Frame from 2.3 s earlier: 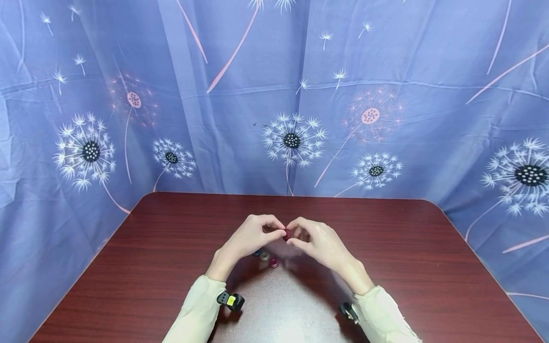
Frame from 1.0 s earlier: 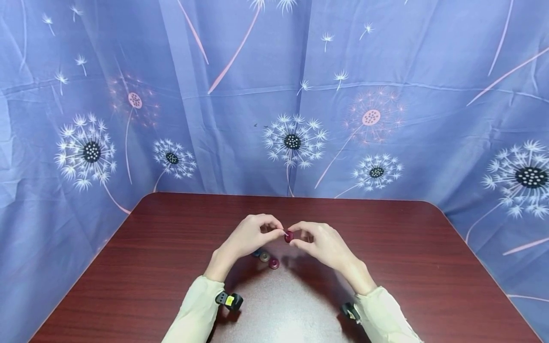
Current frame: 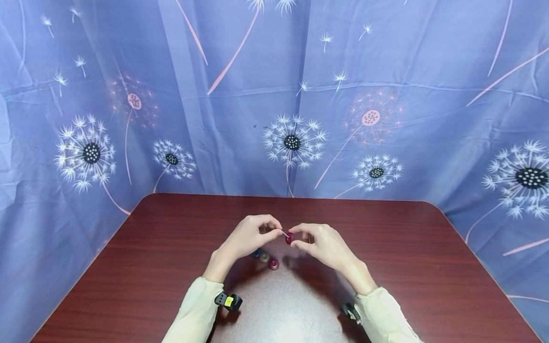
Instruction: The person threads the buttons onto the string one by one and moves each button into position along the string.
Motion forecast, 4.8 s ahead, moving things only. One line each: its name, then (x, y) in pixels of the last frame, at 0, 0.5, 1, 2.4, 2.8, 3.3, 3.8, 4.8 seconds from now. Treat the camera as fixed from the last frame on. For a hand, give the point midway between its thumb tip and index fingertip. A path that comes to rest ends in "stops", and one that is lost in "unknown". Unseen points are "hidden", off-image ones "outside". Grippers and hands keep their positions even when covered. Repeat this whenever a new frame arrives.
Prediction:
magenta button: (289, 238) (289, 240) (291, 240) (300, 250) (304, 252) (308, 253) stops
thin pale pink string: (285, 233) (285, 235) (286, 234) (290, 240) (291, 241) (293, 242) (294, 243) (292, 248)
right hand: (293, 238) (293, 239) (295, 240) (304, 249) (307, 252) (311, 252) (313, 254) (309, 237)

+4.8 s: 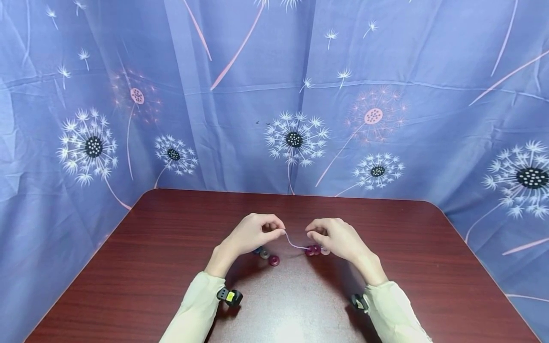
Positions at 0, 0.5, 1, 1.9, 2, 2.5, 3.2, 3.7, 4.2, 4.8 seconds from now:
thin pale pink string: (293, 245) (294, 245) (293, 244) (290, 233) stops
left hand: (287, 232) (288, 233) (288, 233) (290, 234) (289, 234) (289, 235) (286, 245) (283, 251) (280, 259) (279, 262)
right hand: (310, 234) (306, 232) (300, 233) stops

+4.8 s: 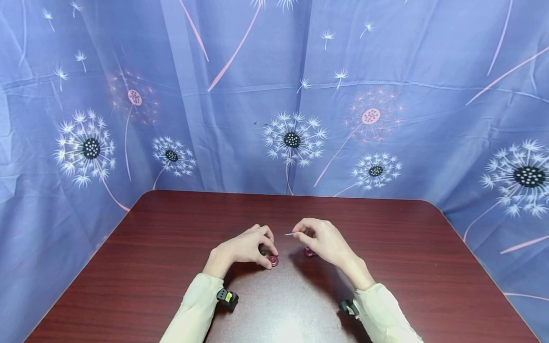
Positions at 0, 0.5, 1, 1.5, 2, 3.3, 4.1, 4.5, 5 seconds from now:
magenta button: (274, 260) (274, 256) (275, 251) (274, 243) (275, 237) (280, 232) (283, 233) stops
left hand: (277, 263) (277, 259) (278, 253) (279, 245) (278, 240) (283, 233) (286, 234) stops

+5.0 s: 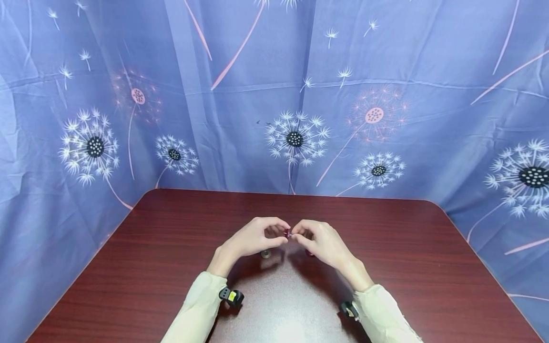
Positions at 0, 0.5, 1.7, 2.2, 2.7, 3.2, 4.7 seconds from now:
magenta button: (288, 233) (289, 233) (290, 236) (290, 235) (289, 236) (289, 239) (298, 248)
thin pale pink string: (292, 235) (291, 236) hidden hidden (296, 250) (297, 249) (291, 239)
right hand: (294, 236) (294, 236) (293, 239) (292, 238) (292, 238) (293, 240) (302, 248)

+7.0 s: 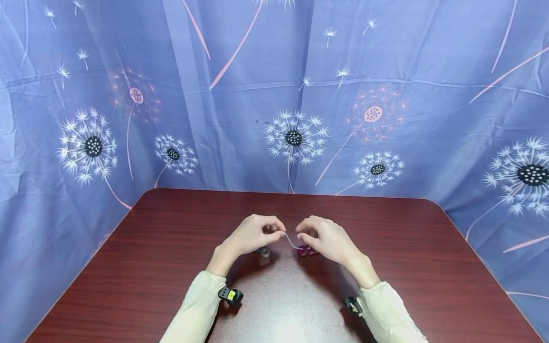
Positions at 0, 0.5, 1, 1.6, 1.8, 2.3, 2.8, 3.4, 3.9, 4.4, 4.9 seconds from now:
thin pale pink string: (292, 244) (292, 242) (289, 235) (288, 234) (289, 234) (288, 233) (287, 235) stops
left hand: (287, 234) (287, 233) (289, 234) (289, 236) (289, 236) (286, 237) (282, 244) (277, 249) (274, 253) (269, 255) (270, 251)
right hand: (300, 234) (295, 234) (291, 236) (290, 239) (293, 238) stops

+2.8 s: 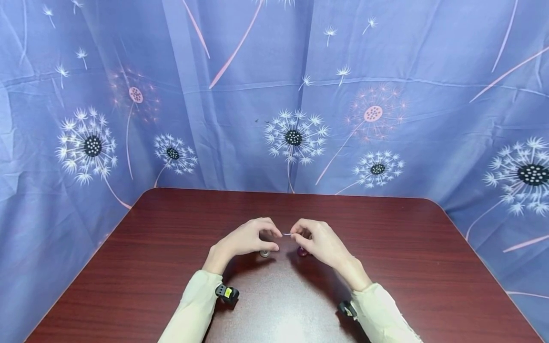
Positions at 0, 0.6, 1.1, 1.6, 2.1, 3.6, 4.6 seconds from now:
olive-tan button: (265, 252) (265, 252) (265, 252) (265, 251) (266, 249) (274, 237) (279, 235)
left hand: (282, 244) (277, 249) (274, 253) (269, 255) (270, 251) (277, 239) (282, 237)

